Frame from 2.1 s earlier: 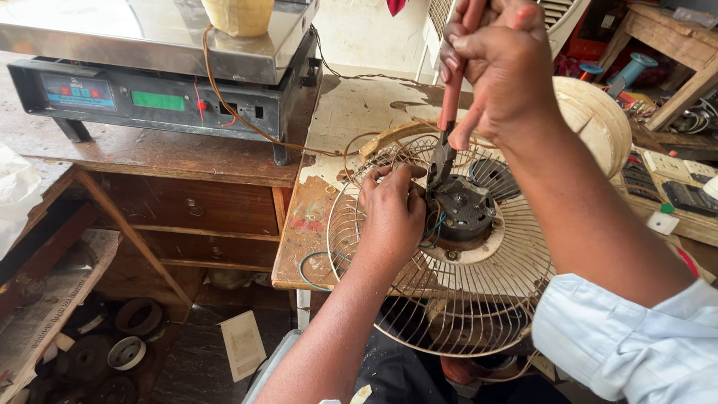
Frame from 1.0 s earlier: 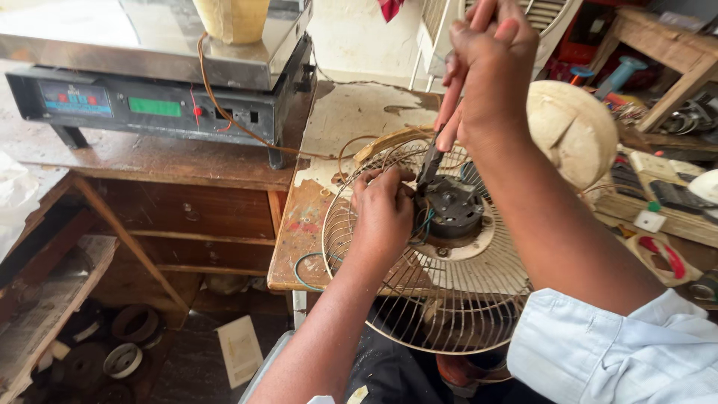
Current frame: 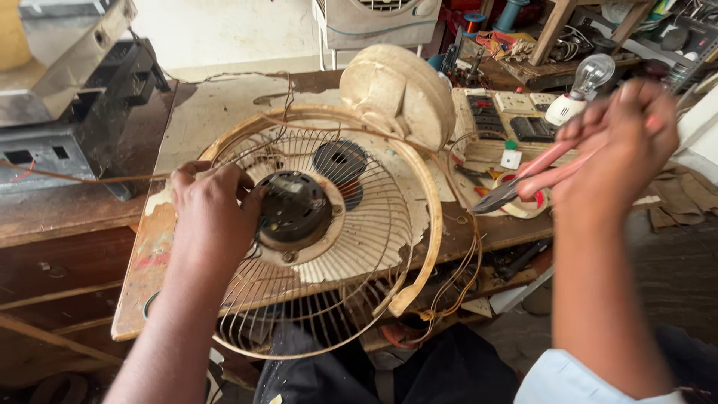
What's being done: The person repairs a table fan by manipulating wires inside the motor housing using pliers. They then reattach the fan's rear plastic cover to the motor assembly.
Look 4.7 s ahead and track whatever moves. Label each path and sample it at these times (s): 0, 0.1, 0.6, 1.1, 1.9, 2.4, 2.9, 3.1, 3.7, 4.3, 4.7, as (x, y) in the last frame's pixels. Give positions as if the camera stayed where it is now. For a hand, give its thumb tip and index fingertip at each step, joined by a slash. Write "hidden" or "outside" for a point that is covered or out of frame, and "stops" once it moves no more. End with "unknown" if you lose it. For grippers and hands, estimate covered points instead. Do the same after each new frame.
red-handled pliers: (538, 175) (524, 180) (486, 203) (472, 217) (470, 220) (468, 220) (446, 228) (457, 230) (517, 223) (389, 142) (362, 152)
table fan with wire cage: (297, 220) (295, 221) (300, 224) (299, 231) (304, 230) (304, 231) (306, 230) (309, 231) (304, 228) (306, 224) (304, 220)
left hand: (259, 193)/(243, 189) (257, 194)/(244, 188) (252, 191)/(250, 184) (292, 202)/(294, 184) (307, 236)/(299, 198) (302, 233)/(298, 196) (305, 238)/(297, 194) (308, 237)/(299, 193) (310, 239)/(266, 188) (315, 252)/(266, 186) (316, 248)/(267, 185)
right hand: (623, 95)/(621, 99) (612, 111)/(604, 128) (537, 167)/(540, 174) (507, 191)/(519, 191) (508, 197)/(513, 197) (499, 210)/(503, 200) (468, 242)/(475, 206) (468, 261)/(461, 215) (551, 241)/(544, 205) (422, 153)/(412, 123) (394, 156)/(369, 138)

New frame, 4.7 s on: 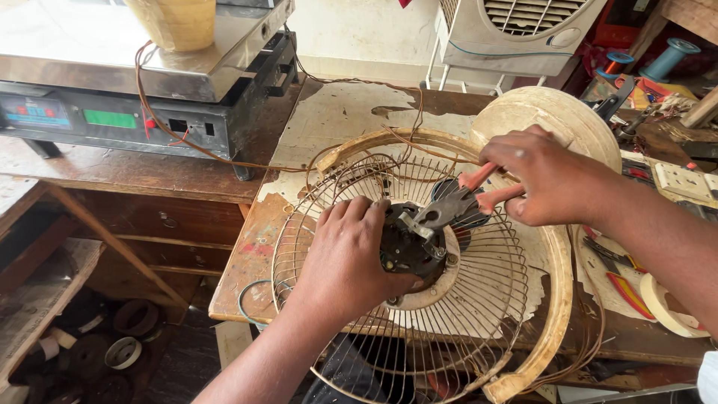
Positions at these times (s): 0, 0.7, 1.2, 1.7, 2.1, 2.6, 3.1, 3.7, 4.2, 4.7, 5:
red-handled pliers: (480, 191) (444, 184) (441, 175) (457, 188) (460, 174) (687, 227) (611, 320) (586, 310) (688, 390) stops
left hand: (416, 286)/(381, 203) (427, 288)/(386, 224) (430, 288)/(391, 231) (427, 289)/(391, 228) (426, 288)/(386, 234) (419, 263)/(422, 218) (413, 245)/(407, 230) (356, 234)/(321, 209) (419, 265)/(409, 223) (392, 267)/(428, 232) (417, 251)/(400, 239)
right hand: (517, 205)/(492, 178) (465, 211)/(451, 180) (487, 176)/(473, 155) (491, 185)/(462, 176) (478, 176)/(460, 163) (671, 245)/(684, 229) (603, 340)/(618, 319) (566, 317)/(583, 286) (544, 304)/(564, 249) (380, 299)/(419, 183) (389, 302)/(397, 206)

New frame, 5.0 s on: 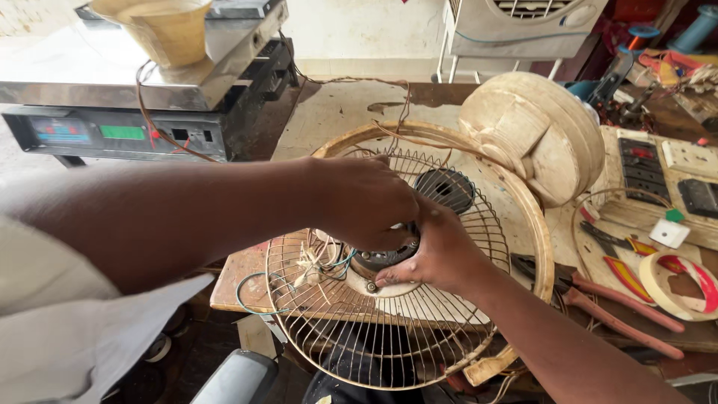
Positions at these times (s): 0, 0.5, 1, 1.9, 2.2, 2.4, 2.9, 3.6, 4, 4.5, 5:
table fan with wire cage: (387, 249) (381, 238) (388, 244) (389, 211) (387, 207) stops
left hand: (399, 237)/(385, 227) (369, 368)/(415, 313) (388, 378)/(425, 307) (383, 379)/(427, 266) (382, 375)/(427, 267) (382, 380)/(428, 268) (380, 376)/(425, 265) (385, 379)/(426, 267) (386, 379)/(426, 266) (380, 372)/(425, 264) (375, 373)/(416, 262)
right hand: (376, 288)/(382, 195) (460, 237)/(464, 167) outside (377, 267)/(382, 236) (376, 264)/(378, 238) (377, 265)/(382, 238) (373, 264)/(378, 238) (373, 263)/(382, 235) (375, 256)/(380, 232) (370, 271)/(378, 239) (385, 288)/(388, 269)

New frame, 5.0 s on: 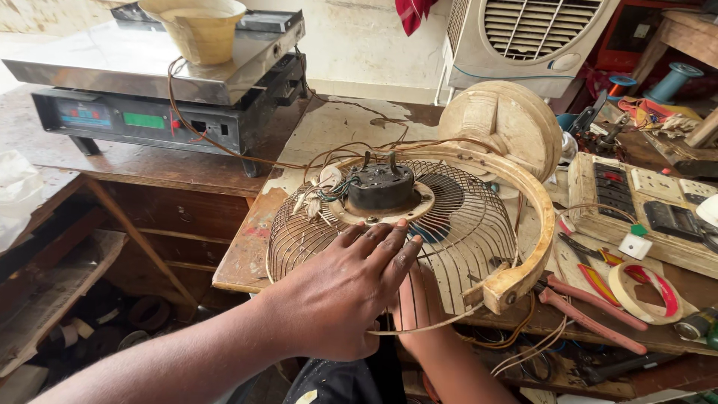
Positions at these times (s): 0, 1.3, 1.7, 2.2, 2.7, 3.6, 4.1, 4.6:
red-handled pliers: (570, 300) (668, 250) (421, 190) (408, 188) (414, 193) (564, 260) (566, 280) (566, 280)
table fan with wire cage: (384, 195) (384, 209) (383, 210) (382, 209) (382, 210) (385, 201) (383, 191) (385, 191)
left hand: (364, 332)/(408, 235) (365, 347)/(391, 249) (363, 332)/(383, 247) (365, 337)/(382, 245) (357, 333)/(378, 248) (358, 336)/(378, 248) (364, 320)/(378, 223) (367, 318)/(381, 226)
right hand: (377, 276)/(380, 261) (622, 257)/(652, 219) (431, 209)/(421, 174) (423, 203)/(418, 170) (433, 201)/(428, 169) (573, 290)/(588, 266) (513, 259)/(516, 247) (391, 248)/(386, 235)

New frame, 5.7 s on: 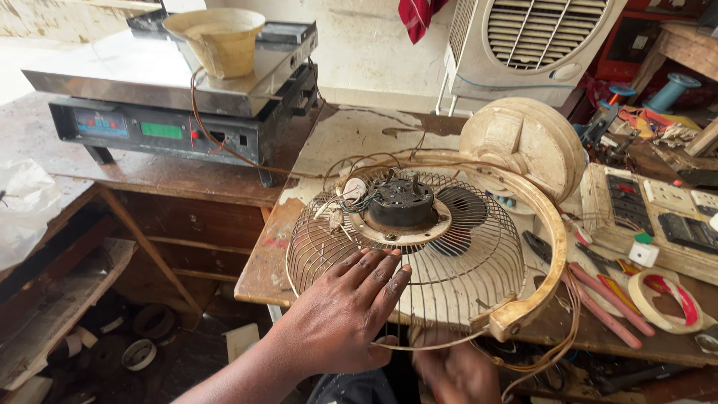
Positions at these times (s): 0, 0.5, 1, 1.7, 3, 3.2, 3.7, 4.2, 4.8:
table fan with wire cage: (403, 211) (399, 227) (400, 237) stops
cream plastic motor cover: (219, 42) (219, 42) (219, 42) (219, 42) (219, 42) (219, 42) (219, 42) (216, 16) (242, 20)
white cylindrical capacitor: (355, 189) (355, 189) (355, 189) (356, 205) (391, 218) (384, 212) (383, 213) (382, 205) (385, 212)
left hand: (384, 352)/(401, 263) (373, 360)/(396, 296) (385, 352)/(393, 293) (358, 215)/(330, 211) (360, 220)/(376, 196) (357, 205)/(373, 186) (338, 246)/(330, 191) (249, 76)/(251, 5) (196, 19)/outside
right hand: (423, 344)/(422, 343) (419, 400)/outside outside (483, 358)/(471, 353) (465, 318)/(465, 295) (421, 248)/(434, 209) (385, 231)/(394, 203) (386, 231)/(381, 197) (388, 240)/(382, 201)

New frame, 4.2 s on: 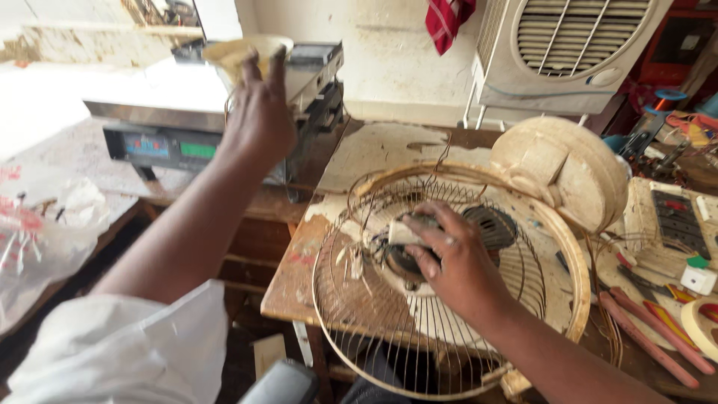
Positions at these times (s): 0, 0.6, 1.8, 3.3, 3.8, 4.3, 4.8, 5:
cream plastic motor cover: (245, 62) (271, 61) (556, 211) (433, 240) (443, 239) (425, 249) (410, 259) (417, 259)
white cylindrical capacitor: (406, 233) (409, 241) (414, 246) hidden hidden hidden hidden hidden
left hand: (275, 112)/(276, 47) (227, 64)/(234, 46) (374, 257)/(362, 250) (389, 227)/(386, 234) (384, 255)/(392, 221) (396, 258)/(394, 241) (379, 254)/(367, 244) (374, 256)/(378, 240)
right hand: (411, 259)/(404, 224) (413, 269)/(406, 228) (550, 233)/(598, 169) (441, 249)/(452, 160) (448, 227)/(469, 170) (435, 235)/(444, 181) (429, 254)/(432, 185) (427, 259)/(428, 188)

